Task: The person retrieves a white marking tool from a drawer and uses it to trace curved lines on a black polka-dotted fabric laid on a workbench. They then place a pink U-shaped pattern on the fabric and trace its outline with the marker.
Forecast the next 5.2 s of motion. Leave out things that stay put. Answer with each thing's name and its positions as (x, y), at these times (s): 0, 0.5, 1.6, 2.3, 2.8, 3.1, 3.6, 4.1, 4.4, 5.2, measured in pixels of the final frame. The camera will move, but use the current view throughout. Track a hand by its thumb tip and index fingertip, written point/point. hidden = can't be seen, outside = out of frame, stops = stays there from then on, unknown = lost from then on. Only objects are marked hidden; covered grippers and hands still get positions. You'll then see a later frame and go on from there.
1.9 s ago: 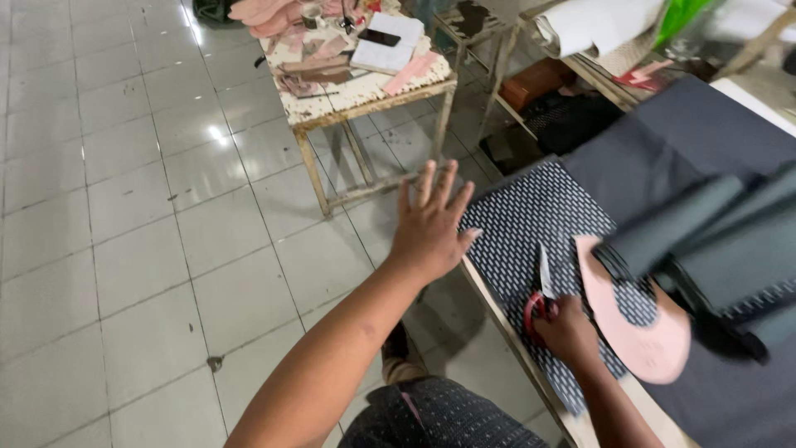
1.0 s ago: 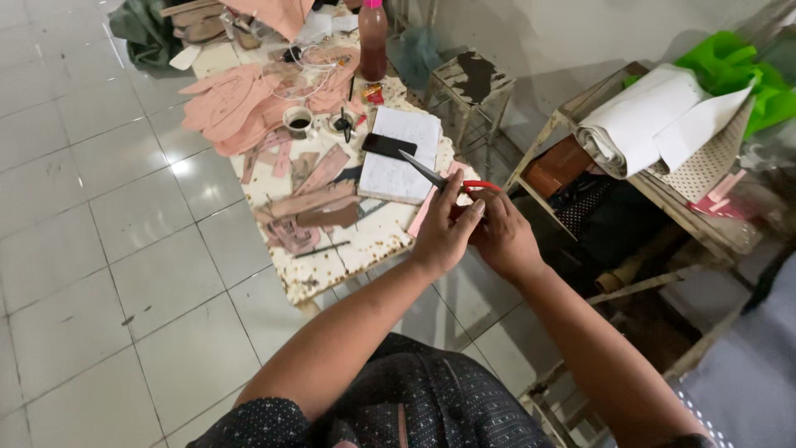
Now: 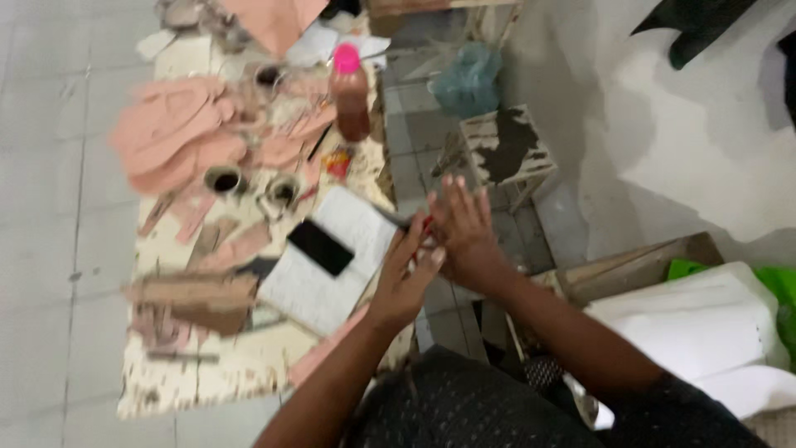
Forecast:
red-handled scissors: (420, 230) (357, 161) (359, 72) (396, 69) (386, 49) (378, 30) (400, 86) (412, 38) (422, 57) (434, 83)
wooden drawer: hidden hidden (392, 54) (401, 49) (410, 48) (416, 40) stops
larger white cloth: hidden hidden hidden hidden hidden hidden hidden (429, 27) (429, 10) (428, 20)
left hand: (437, 259)/(421, 217) (396, 186)/(354, 142) (383, 79)/(362, 69) (412, 82)/(400, 64) (407, 62)/(389, 43) (404, 45)/(381, 23) (421, 89)/(413, 84) (452, 49)/(421, 38) (438, 41)/(429, 55) (434, 2)/(422, 21)
right hand: (426, 250)/(431, 196) (401, 147)/(403, 99) (407, 80)/(412, 72) (425, 72)/(423, 68) (446, 67)/(447, 63) (431, 56)/(430, 50) (384, 57)/(384, 57) (439, 17)/(439, 10) outside (431, 89)/(437, 81)

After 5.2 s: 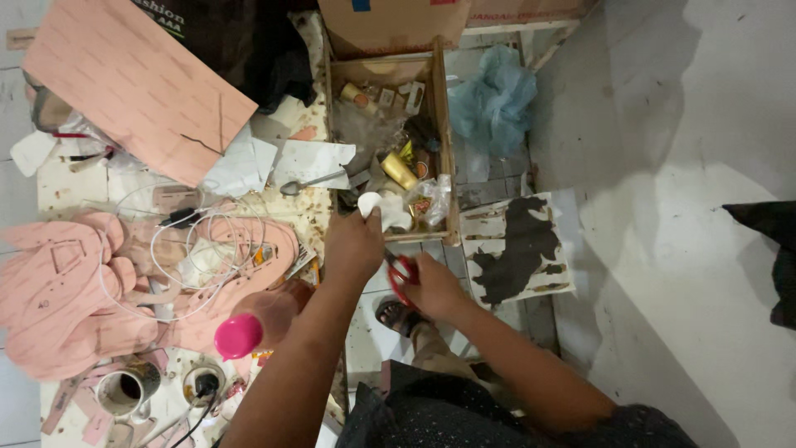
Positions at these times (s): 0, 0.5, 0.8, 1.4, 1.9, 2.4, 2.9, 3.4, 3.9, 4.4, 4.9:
red-handled scissors: (393, 261) (427, 193) (406, 161) (429, 187) (422, 248) (397, 211) (399, 227) (394, 244) (396, 218) (399, 205) (451, 195)
larger white cloth: (377, 207) (380, 207) (383, 181) (382, 180) (368, 164) (386, 179) (376, 181) (377, 202) (390, 198) (385, 189) (382, 193)
left hand: (386, 187)/(372, 197) (393, 196)/(403, 210) (398, 190)/(384, 167) (355, 165)/(356, 157) (355, 127)/(360, 115) (381, 153)/(385, 142) (352, 133)/(363, 151) (377, 152)/(379, 155) (387, 173)/(390, 175) (369, 140)/(368, 142) (378, 327)/(380, 319)
right hand: (386, 276)/(399, 254) (385, 172)/(387, 175) (361, 171)/(383, 152) (399, 169)/(418, 157) (417, 240)/(387, 247) (407, 191)/(354, 204) (397, 212)/(358, 230) (401, 222)/(347, 252) (410, 201)/(361, 217) (376, 193)/(378, 219) (439, 195)/(459, 187)

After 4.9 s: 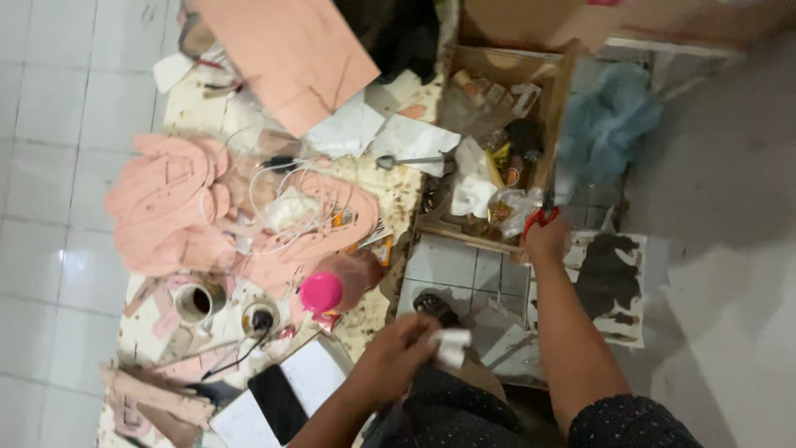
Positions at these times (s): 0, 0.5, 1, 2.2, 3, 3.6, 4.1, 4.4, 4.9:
red-handled scissors: (545, 214) (460, 205) (338, 118) outside outside outside outside stops
wooden drawer: (495, 147) (431, 195) hidden hidden hidden hidden hidden hidden hidden
small white cloth scrap: (451, 346) (344, 404) outside outside outside outside outside outside outside
left hand: (449, 332)/(450, 324) (328, 414)/(338, 404) outside outside outside outside outside outside outside
right hand: (533, 211)/(556, 208) (430, 195)/(432, 197) (294, 151)/(300, 136) outside outside outside outside outside outside

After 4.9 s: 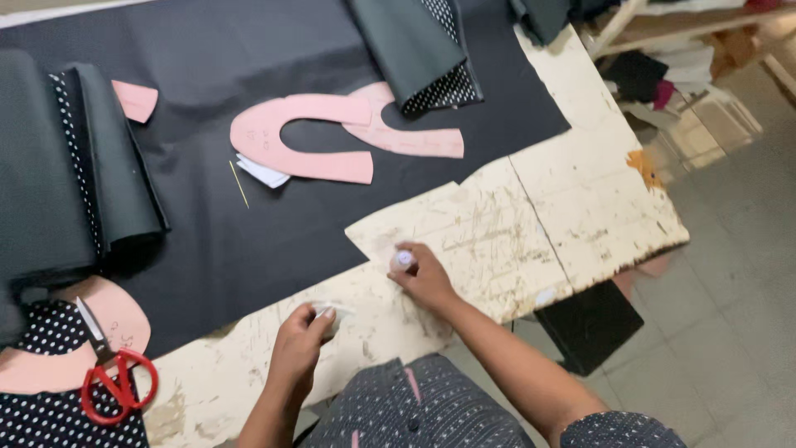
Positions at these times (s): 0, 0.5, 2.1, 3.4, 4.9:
small white cloth scrap: (331, 315) (290, 304) (246, 281) (219, 354) (445, 291)
small bottle with red label: (403, 263) (287, 261) (219, 283) (192, 352) (438, 247)
black polka-dot fabric roll with grey backing: (417, 52) (417, 52) (624, 36) (389, 241) (340, 262)
left hand: (329, 310)/(335, 311) (293, 308)/(291, 302) (250, 282)/(246, 284) (227, 359)/(222, 350) (448, 295)/(449, 294)
right hand: (385, 277)/(397, 242) (279, 283)/(265, 250) (601, 17)/outside (299, 315)/(301, 260) (462, 270)/(452, 259)

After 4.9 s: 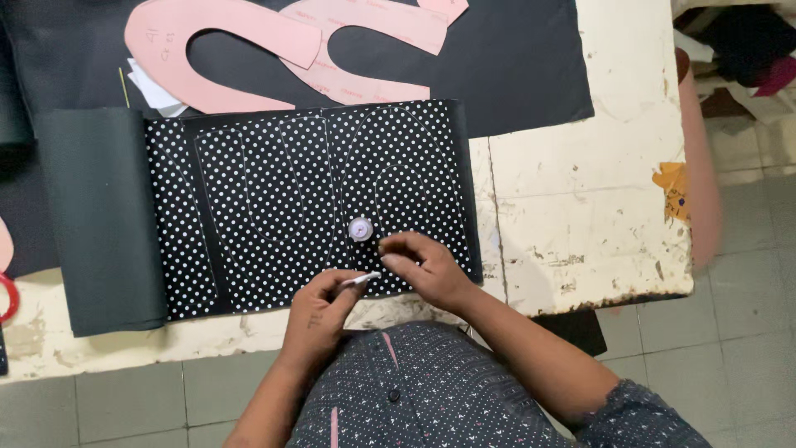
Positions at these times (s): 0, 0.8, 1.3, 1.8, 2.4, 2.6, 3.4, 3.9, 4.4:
small white cloth scrap: (361, 280) (373, 295) (415, 290) (422, 288) (423, 240) (416, 234) (401, 229) (399, 232) (393, 236)
small bottle with red label: (361, 231) (361, 231) (361, 231) (361, 231) (367, 232) (381, 238) (374, 234) (371, 224) (376, 223)
left hand: (360, 287)/(366, 283) (373, 293)/(375, 274) (408, 287)/(405, 277) (422, 296)/(411, 292) (382, 245)/(371, 214) (390, 249)/(383, 219) (366, 249)/(367, 217) (360, 235)/(367, 210) (360, 232)/(369, 211)
right hand: (388, 262)/(384, 243) (396, 307)/(387, 297) (427, 288)/(419, 285) (432, 292)/(430, 290) (430, 245)/(418, 228) (420, 242)/(417, 235) (410, 237)/(404, 228) (402, 236)/(396, 232) (397, 234)/(387, 230)

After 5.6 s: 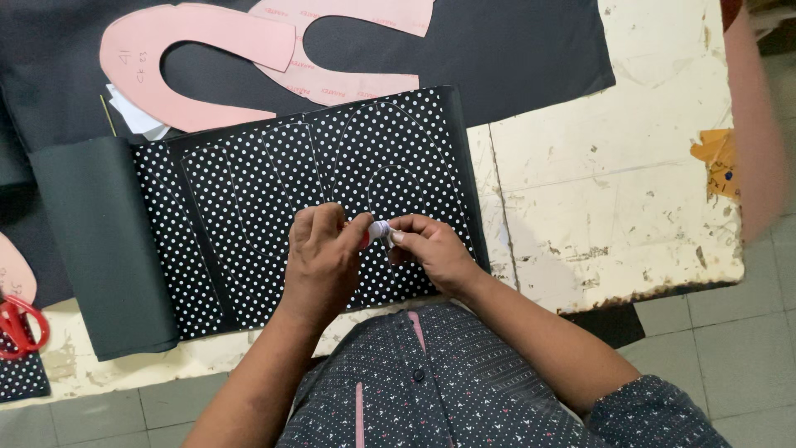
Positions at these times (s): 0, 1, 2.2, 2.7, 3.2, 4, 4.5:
small white cloth scrap: (393, 235) (391, 237) (388, 234) (385, 246) (393, 237) (398, 170) (397, 171)
small bottle with red label: (371, 231) (370, 231) (351, 241) (371, 242) (325, 233) (287, 213) (288, 212)
left hand: (351, 235)/(363, 220) (354, 233)/(363, 219) (346, 251)/(349, 220) (349, 250)/(364, 225) (352, 236)/(329, 215) (322, 210)/(287, 194) (322, 212)/(286, 197)
right hand: (396, 234)/(384, 232) (394, 233)/(382, 232) (392, 235)/(380, 231) (389, 240)/(376, 239) (402, 238)/(391, 233) (402, 171)/(405, 167) (402, 172)/(401, 167)

